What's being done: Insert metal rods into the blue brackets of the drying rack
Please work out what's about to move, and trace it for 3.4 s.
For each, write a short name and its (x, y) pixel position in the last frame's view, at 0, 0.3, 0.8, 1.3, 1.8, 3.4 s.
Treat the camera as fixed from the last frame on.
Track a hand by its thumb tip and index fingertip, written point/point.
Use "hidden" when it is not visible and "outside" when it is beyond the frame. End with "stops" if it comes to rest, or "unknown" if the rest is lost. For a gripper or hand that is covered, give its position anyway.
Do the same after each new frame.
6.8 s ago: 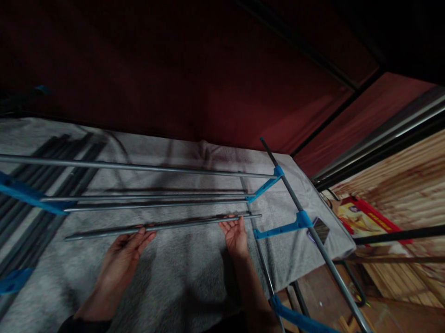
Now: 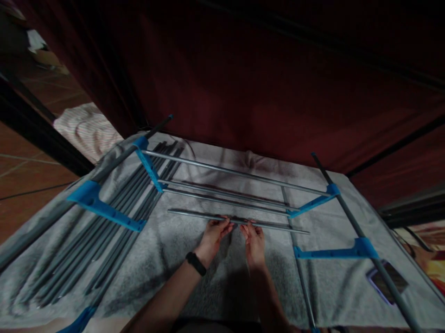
silver metal rod: (238, 221) (238, 222) (241, 224) (238, 223) (233, 224) (232, 230)
left hand: (232, 219)/(227, 219) (232, 222)/(227, 221) (226, 217)/(222, 222) (190, 208)/(183, 211) (170, 210)/(166, 211) (191, 220)/(192, 217)
right hand: (249, 223)/(251, 224) (249, 226)/(252, 224) (254, 227)/(253, 228) (256, 227)/(253, 229) (254, 228)/(253, 227) (284, 233)/(281, 234)

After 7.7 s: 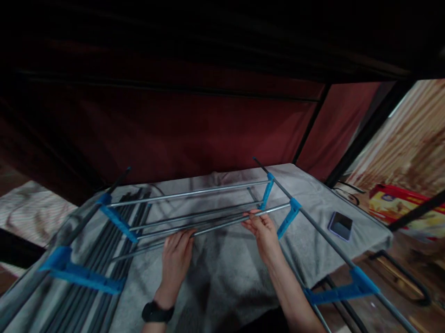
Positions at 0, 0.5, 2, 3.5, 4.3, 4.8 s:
silver metal rod: (216, 228) (211, 235) (217, 237) (215, 236) stops
left hand: (192, 239)/(197, 232) (180, 244)/(187, 239) (161, 244)/(156, 248) (156, 249)/(153, 252) stops
right hand: (253, 215)/(253, 214) (248, 226)/(252, 230) (254, 231)/(254, 231) (259, 227)/(260, 225) unknown

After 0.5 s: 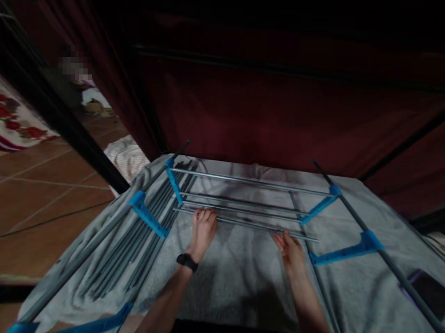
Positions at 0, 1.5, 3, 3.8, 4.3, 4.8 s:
left hand: (213, 220)/(219, 218) (197, 213)/(193, 214) (193, 215)/(191, 216) stops
right hand: (284, 233)/(285, 237) (286, 239)/(285, 238) (294, 237)/(295, 236) unknown

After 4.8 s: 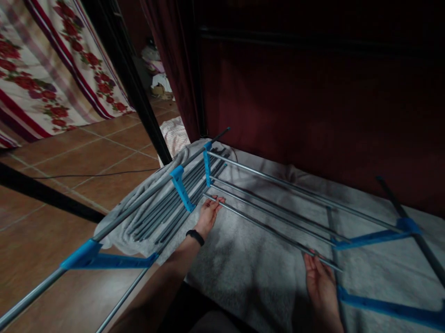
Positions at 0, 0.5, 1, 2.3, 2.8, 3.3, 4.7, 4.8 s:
silver metal rod: (264, 228) (261, 224) (255, 219) stops

